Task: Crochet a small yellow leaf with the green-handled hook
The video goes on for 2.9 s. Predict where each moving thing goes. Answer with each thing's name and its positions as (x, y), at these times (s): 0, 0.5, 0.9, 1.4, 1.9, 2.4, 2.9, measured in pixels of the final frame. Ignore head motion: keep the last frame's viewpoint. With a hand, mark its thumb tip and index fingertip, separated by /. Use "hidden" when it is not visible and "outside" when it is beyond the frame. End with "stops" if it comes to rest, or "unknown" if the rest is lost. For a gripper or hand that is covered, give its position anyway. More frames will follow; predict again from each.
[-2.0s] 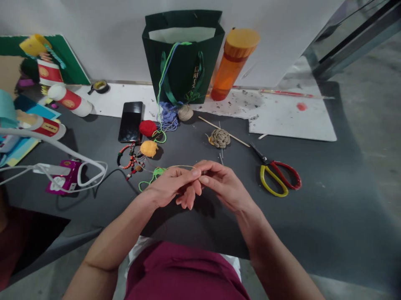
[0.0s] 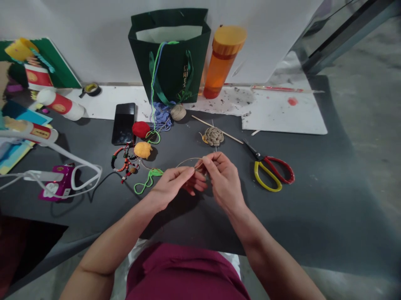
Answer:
thin yellow yarn strand: (198, 160) (214, 147) (191, 170) (192, 170) (193, 159) stops
left hand: (201, 165)/(204, 181) (202, 213)/(194, 230) (188, 166)/(192, 144) (172, 183)/(193, 174) (197, 173)/(205, 164) (203, 175)/(193, 148) (200, 169)/(193, 150)
right hand: (201, 156)/(204, 163) (233, 143)/(236, 160) (186, 170)/(191, 175) (194, 167)/(193, 168) (204, 158)/(204, 160) (199, 159)/(198, 160) (199, 156)/(198, 159)

